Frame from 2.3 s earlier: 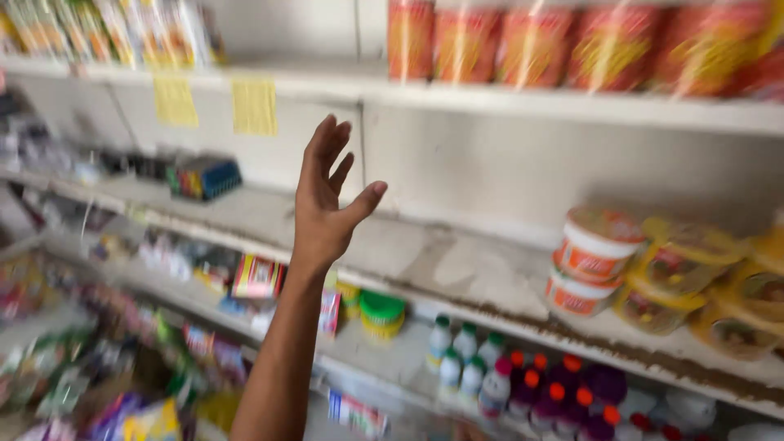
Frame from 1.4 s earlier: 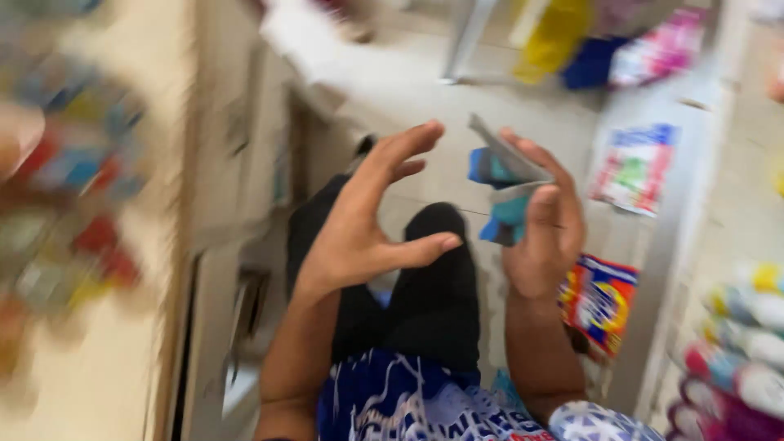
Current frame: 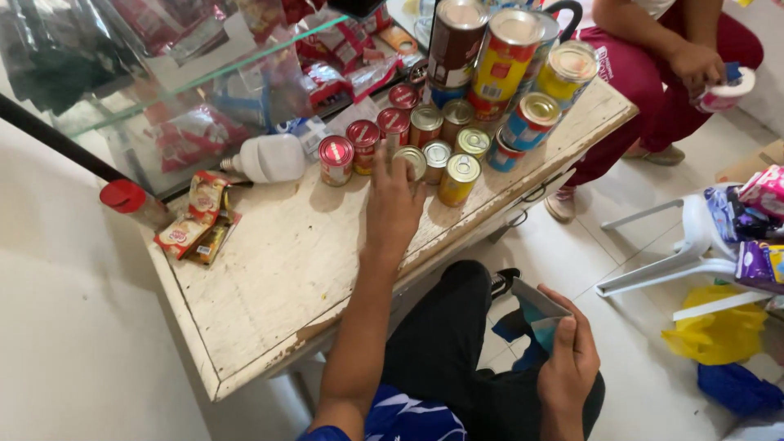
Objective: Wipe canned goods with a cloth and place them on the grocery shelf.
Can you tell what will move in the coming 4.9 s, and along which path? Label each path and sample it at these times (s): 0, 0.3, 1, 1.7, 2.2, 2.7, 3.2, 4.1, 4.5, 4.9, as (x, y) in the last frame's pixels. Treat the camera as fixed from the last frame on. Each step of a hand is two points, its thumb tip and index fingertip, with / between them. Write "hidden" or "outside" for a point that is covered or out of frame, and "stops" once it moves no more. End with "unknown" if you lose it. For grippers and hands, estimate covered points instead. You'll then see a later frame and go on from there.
small orange and yellow Holiday can: (408, 167) (401, 172) (548, 321) (551, 429) (545, 419) (558, 432) (625, 393) (615, 307) (610, 286) (607, 286)
grey, teal and blue cloth: (534, 321) (528, 328) (583, 361) outside (517, 440) outside (549, 415) (589, 340) (597, 316) (584, 305)
left hand: (422, 187)/(406, 175) (414, 192)/(403, 182) (543, 354)/(542, 283) outside/(564, 394) (538, 430)/(555, 385) outside/(569, 393) (617, 410)/(639, 367) (599, 320)/(629, 296) (596, 303)/(613, 280) (588, 290)/(611, 284)
right hand: (570, 317)/(549, 295) (562, 324)/(543, 305) (611, 393)/(623, 356) outside outside/(577, 421) outside/(596, 429) (614, 431)/(660, 418) (613, 337)/(629, 323) (608, 318)/(631, 305) (614, 311)/(634, 301)

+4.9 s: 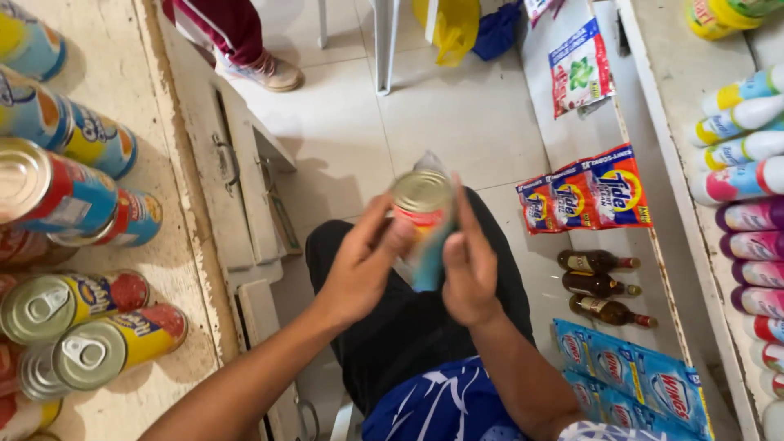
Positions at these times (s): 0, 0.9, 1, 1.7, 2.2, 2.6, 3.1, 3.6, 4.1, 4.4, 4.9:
small orange and yellow Holiday can: (421, 208) (431, 211) (426, 218) (415, 200) (412, 210) (417, 208) (422, 203) (437, 214) (428, 214) stops
grey, teal and blue cloth: (432, 249) (437, 242) (445, 239) (409, 245) (423, 240) (424, 248) (440, 242) (446, 245) (451, 237) (446, 230) (439, 239)
left hand: (415, 227)/(417, 182) (424, 233)/(427, 186) (422, 236)/(427, 191) (416, 236)/(404, 176) (425, 239)/(408, 177) (423, 240)/(407, 180) (421, 231)/(404, 174) (427, 236)/(421, 181) (436, 245)/(419, 180) (434, 238)/(418, 176) (426, 241)/(422, 183)
right hand: (457, 233)/(447, 173) (451, 233)/(452, 180) (454, 224)/(436, 186) (419, 267)/(396, 222) (432, 267)/(416, 217) (434, 270)/(424, 219) (436, 247)/(458, 184) (455, 240)/(463, 178) (435, 235)/(452, 175) (458, 228)/(452, 172) (465, 234)/(457, 170)

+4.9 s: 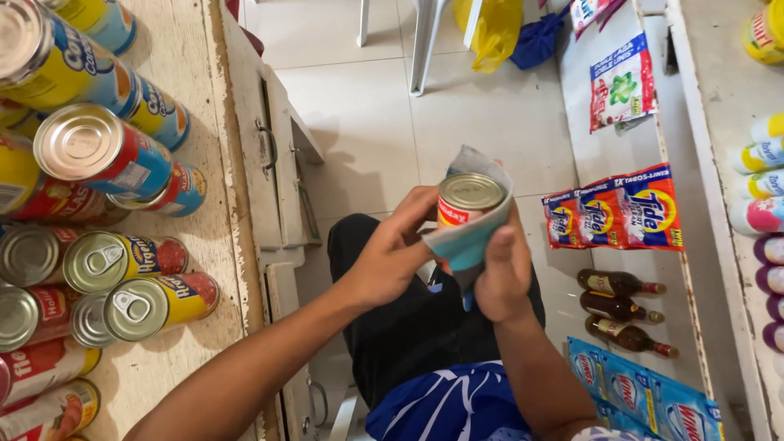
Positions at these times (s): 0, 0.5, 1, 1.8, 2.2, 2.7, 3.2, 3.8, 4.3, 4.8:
small orange and yellow Holiday can: (468, 208) (473, 214) (458, 205) (463, 208) (465, 194) (454, 191) (457, 201) (473, 197) (472, 211) (459, 223)
grey, teal and blue cloth: (473, 238) (493, 244) (476, 246) (482, 246) (476, 236) (463, 241) (459, 249) (476, 230) (467, 250) (456, 267)
left hand: (459, 239)/(460, 182) (473, 248)/(464, 184) (456, 227)/(449, 173) (463, 241)/(452, 179) (458, 223)/(451, 170) (453, 219)/(447, 166) (449, 219)/(445, 162) (448, 213)/(461, 186) (459, 233)/(465, 188) (473, 252)/(464, 203)
right hand: (501, 235)/(496, 171) (481, 252)/(514, 180) (468, 241)/(499, 176) (485, 239)/(504, 171) (493, 227)/(505, 163) (478, 237)/(497, 173) (481, 242)/(497, 187) (502, 232)/(521, 170) (493, 245)/(508, 192) (476, 270)/(498, 221)

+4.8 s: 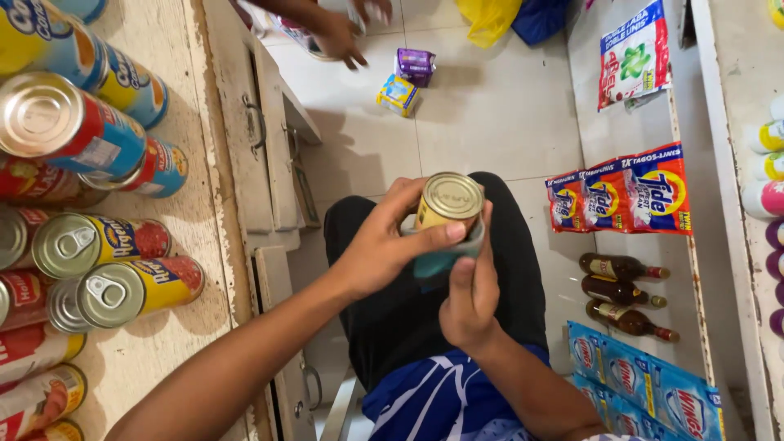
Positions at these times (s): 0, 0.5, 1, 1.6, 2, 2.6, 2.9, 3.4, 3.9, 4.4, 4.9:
small orange and yellow Holiday can: (448, 211) (460, 210) (459, 194) (454, 191) (452, 190) (459, 182) (449, 187) (446, 177) (448, 188) (462, 203) (466, 187)
grey, teal and blue cloth: (446, 256) (464, 244) (461, 234) (454, 237) (452, 235) (456, 216) (467, 230) (447, 226) (444, 235) (488, 230) (486, 232)
left hand: (462, 241)/(454, 189) (455, 227)/(456, 180) (450, 211)/(448, 165) (442, 214)/(440, 162) (443, 209)/(443, 162) (435, 208)/(436, 154) (453, 225)/(442, 154) (442, 203)/(433, 148) (446, 232)/(440, 164) (459, 241)/(457, 176) (448, 217)/(450, 166)
right hand: (466, 259)/(489, 208) (495, 235)/(505, 178) (491, 227)/(502, 164) (484, 224)/(491, 165) (484, 221)/(490, 162) (484, 216)/(500, 165) (478, 209)/(473, 165) (469, 216)/(475, 171) (463, 228)/(484, 175) (485, 225)/(472, 204) (474, 220)/(500, 175)

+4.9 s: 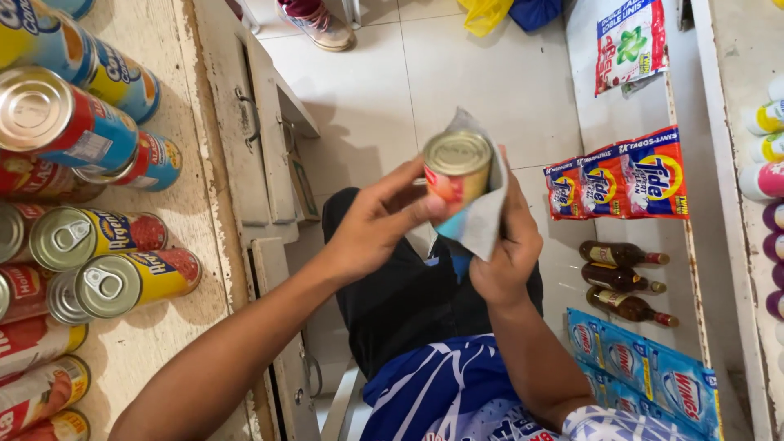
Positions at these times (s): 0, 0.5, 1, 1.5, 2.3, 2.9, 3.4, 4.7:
small orange and yellow Holiday can: (457, 172) (437, 167) (456, 177) (462, 183) (451, 177) (429, 161) (437, 165) (450, 173)
grey, teal and blue cloth: (478, 217) (441, 214) (463, 220) (474, 213) (462, 209) (447, 206) (450, 208) (453, 215)
left hand: (439, 202)/(441, 151) (434, 195)/(434, 154) (449, 217)/(439, 154) (443, 208)/(447, 161) (445, 208)/(443, 161) (418, 175)/(417, 135) (430, 185)/(430, 146) (428, 188)/(434, 148)
right hand: (466, 204)/(491, 159) (448, 216)/(475, 163) (471, 209)/(490, 155) (481, 213)/(502, 153) (463, 217)/(490, 145) (457, 206)/(468, 147) (465, 206)/(477, 148) (469, 218)/(488, 162)

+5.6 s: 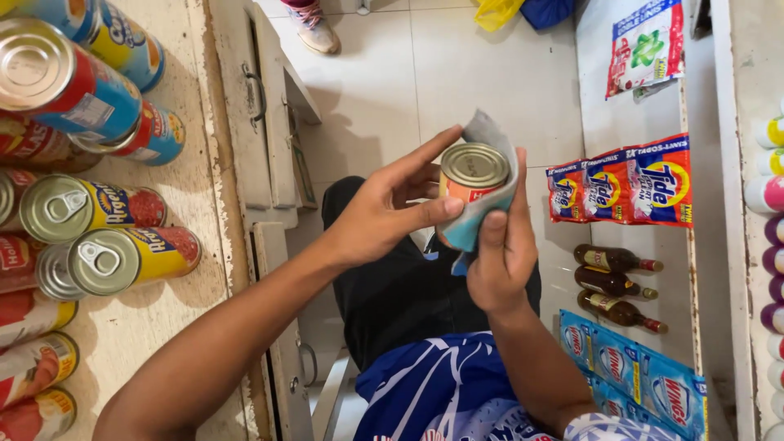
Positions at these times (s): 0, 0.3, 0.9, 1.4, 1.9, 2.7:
small orange and yellow Holiday can: (472, 184) (462, 196) (455, 176) (445, 172) (450, 167) (444, 165)
grey, teal and blue cloth: (484, 211) (486, 213) (479, 217) (481, 222) (468, 223) (458, 229)
left hand: (463, 204)/(462, 129) (467, 209)/(467, 128) (457, 185)/(450, 119) (426, 158)/(434, 148) (429, 163)/(424, 147) (427, 165)/(426, 143)
right hand: (493, 209)/(514, 154) (502, 200)/(494, 161) (498, 210)/(488, 164) (480, 241)/(516, 183) (477, 246)/(501, 185) (463, 261)/(489, 203)

